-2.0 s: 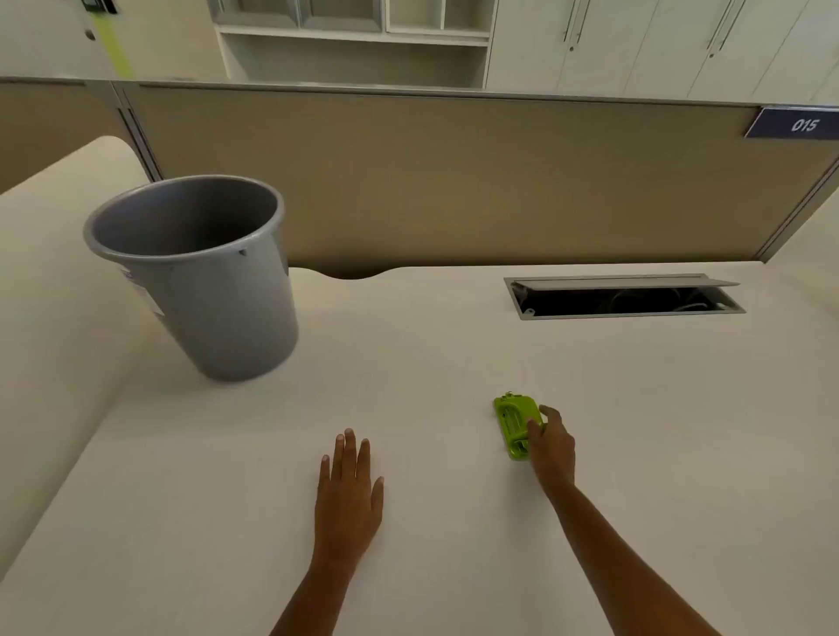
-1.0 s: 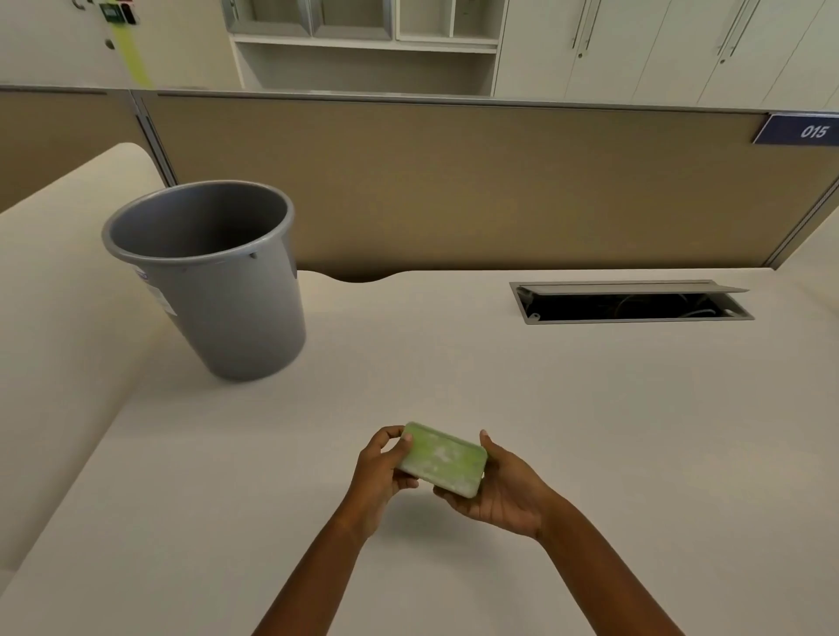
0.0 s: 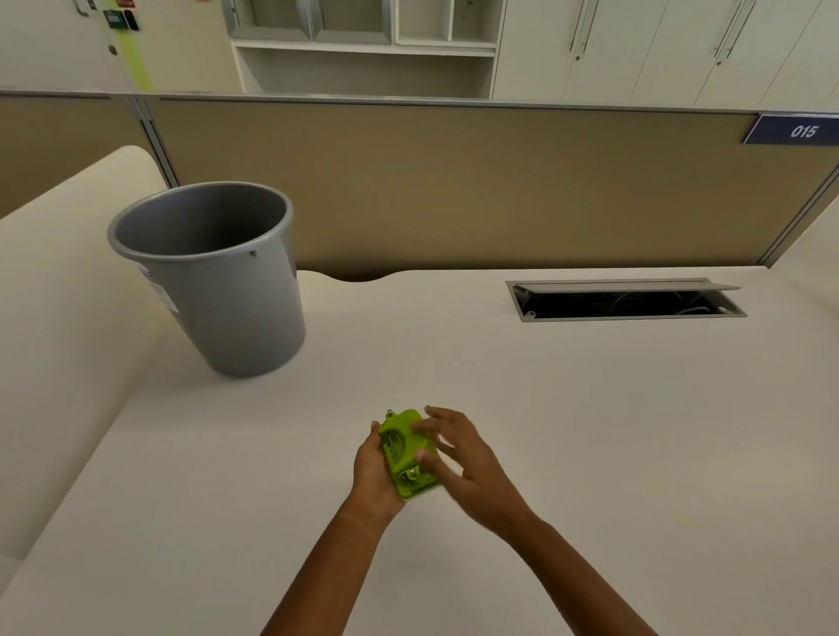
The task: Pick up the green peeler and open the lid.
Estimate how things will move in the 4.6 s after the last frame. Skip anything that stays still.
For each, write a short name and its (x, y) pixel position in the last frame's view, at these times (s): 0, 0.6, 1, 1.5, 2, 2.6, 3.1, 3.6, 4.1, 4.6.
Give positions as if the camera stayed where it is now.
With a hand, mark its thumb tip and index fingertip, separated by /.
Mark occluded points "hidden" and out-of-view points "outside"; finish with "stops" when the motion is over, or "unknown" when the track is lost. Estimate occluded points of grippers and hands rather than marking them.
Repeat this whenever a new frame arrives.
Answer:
green peeler (hole-punch-like body): (409, 454) (424, 457) (427, 458) (401, 443) (406, 445) (433, 429) (443, 416) (439, 414) (425, 439) (423, 440)
left hand: (383, 419)/(418, 421) (394, 414)/(424, 421) (401, 416)/(427, 425) (368, 417)/(408, 407) (369, 417)/(411, 415) (411, 429)/(435, 419) (421, 444)/(434, 424) (417, 446)/(428, 425) (393, 403)/(423, 405) (394, 404)/(415, 405)
right hand: (415, 450)/(406, 424) (433, 413)/(418, 427) (440, 419)/(419, 425) (434, 453)/(409, 452) (439, 458)/(415, 456) (433, 419)/(437, 434) (445, 404)/(444, 417) (441, 405)/(440, 418) (429, 430)/(429, 441) (425, 430)/(423, 436)

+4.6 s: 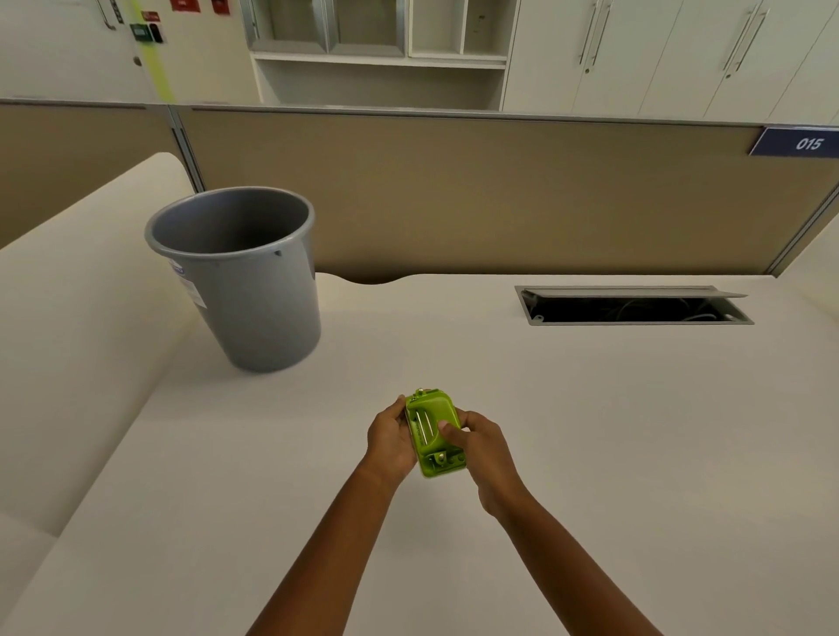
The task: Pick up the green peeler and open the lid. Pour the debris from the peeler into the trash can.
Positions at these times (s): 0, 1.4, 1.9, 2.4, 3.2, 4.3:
green peeler (hole-punch-like body): (435, 431) (434, 426) (463, 409) (470, 408) (513, 432) (504, 464)
clear plastic lid tray: hidden (425, 453) (434, 433) (440, 434) (418, 436) (423, 427)
left hand: (407, 398)/(428, 399) (400, 400)/(441, 397) (402, 401)/(447, 407) (407, 399)/(455, 406) (386, 400)/(436, 406) (388, 395)/(435, 399)
right hand: (438, 422)/(436, 426) (446, 405)/(439, 411) (478, 408)/(469, 409) (482, 416)/(472, 411) (528, 419)/(522, 419) (505, 410)/(511, 409)

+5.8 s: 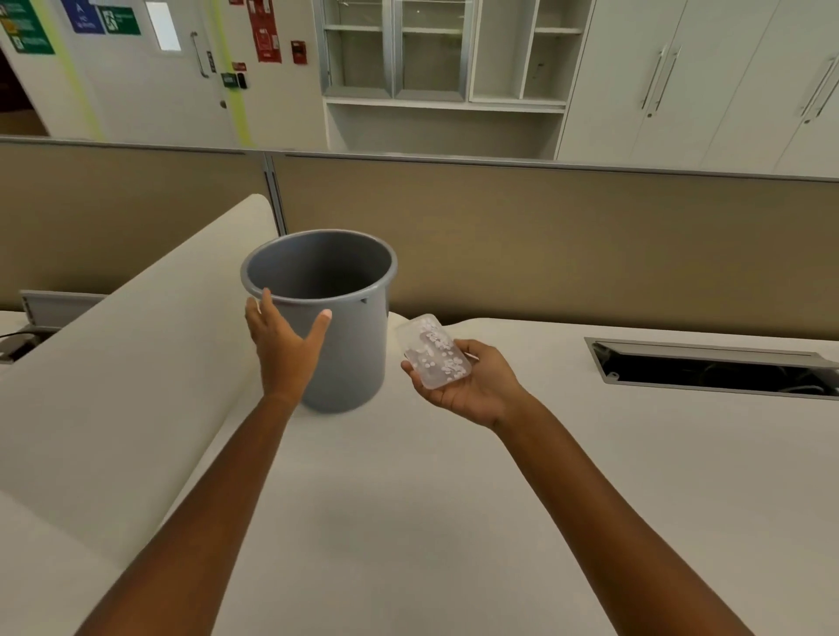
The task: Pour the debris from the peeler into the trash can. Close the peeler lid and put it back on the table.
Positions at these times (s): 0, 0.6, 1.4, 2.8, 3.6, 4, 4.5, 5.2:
green peeler (hole-punch-like body): (599, 547) (599, 547) (599, 547) (599, 547) (599, 547) (599, 547) (567, 522) (505, 531)
clear plastic lid tray: (433, 350) (359, 250) (304, 282) (440, 361) (487, 519) (485, 517) (482, 528) hidden
left hand: (327, 311)/(266, 286) (318, 292)/(248, 269) (319, 294)/(248, 267) (353, 393)/(350, 386) (452, 487)/(500, 492) (457, 484)/(504, 492) (458, 496)/(495, 495) (470, 497)/(519, 504)
right hand: (447, 347)/(420, 348) (370, 239)/(347, 244) (297, 257)/(309, 273) (455, 356)/(440, 358) (514, 525)/(502, 532) (626, 525)/(640, 508) (586, 522)/(581, 504) (522, 525)/(518, 504)

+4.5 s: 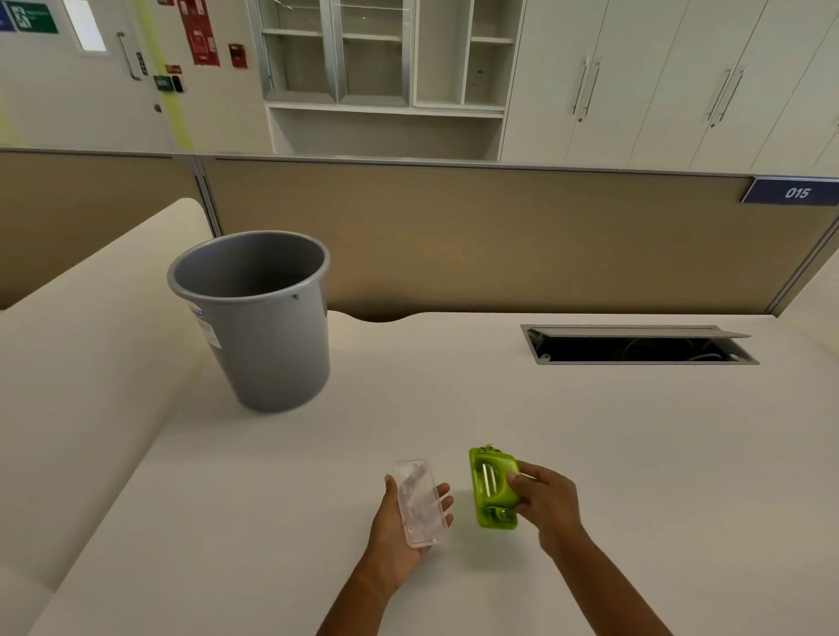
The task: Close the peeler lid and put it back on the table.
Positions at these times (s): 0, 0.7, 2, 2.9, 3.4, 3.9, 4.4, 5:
green peeler (hole-punch-like body): (494, 488) (437, 501) (438, 510) (449, 515) (446, 507) (449, 506) (456, 511) (435, 500)
left hand: (395, 475)/(432, 472) (407, 475)/(451, 476) (407, 470)/(438, 474) (425, 472)/(447, 481) (418, 462)/(441, 471) (421, 460)/(443, 468) (436, 465)/(452, 477) (403, 465)/(418, 470)
right hand: (511, 485)/(507, 470) (450, 492)/(446, 474) (441, 489)/(433, 491) (457, 473)/(451, 475) (461, 491)/(454, 489) (460, 467)/(449, 461) (469, 471)/(466, 474) (460, 523)/(453, 519)

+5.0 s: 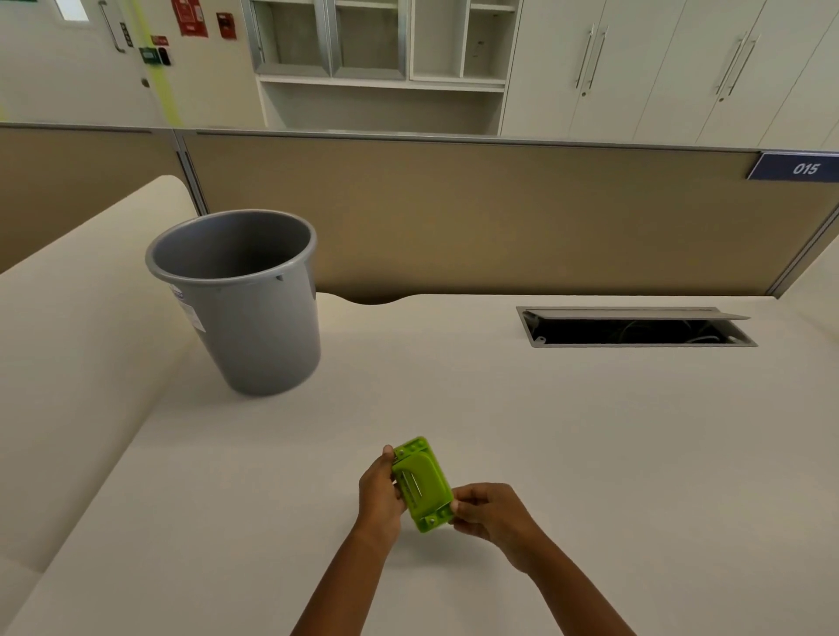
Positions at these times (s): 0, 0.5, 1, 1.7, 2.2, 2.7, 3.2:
green peeler (hole-punch-like body): (423, 484) (429, 484) (450, 472) (462, 476) (501, 464) stops
left hand: (392, 449)/(407, 454) (397, 448)/(412, 454) (432, 471)/(452, 467) (444, 502)/(454, 498) (419, 493)/(415, 463) (418, 512)/(398, 530) (394, 482)/(383, 512)
right hand: (448, 507)/(441, 503) (454, 492)/(447, 484) (451, 462)/(453, 478) (465, 467)/(469, 483) (505, 455)/(506, 469) (511, 453)/(510, 465) (513, 453)/(516, 460)

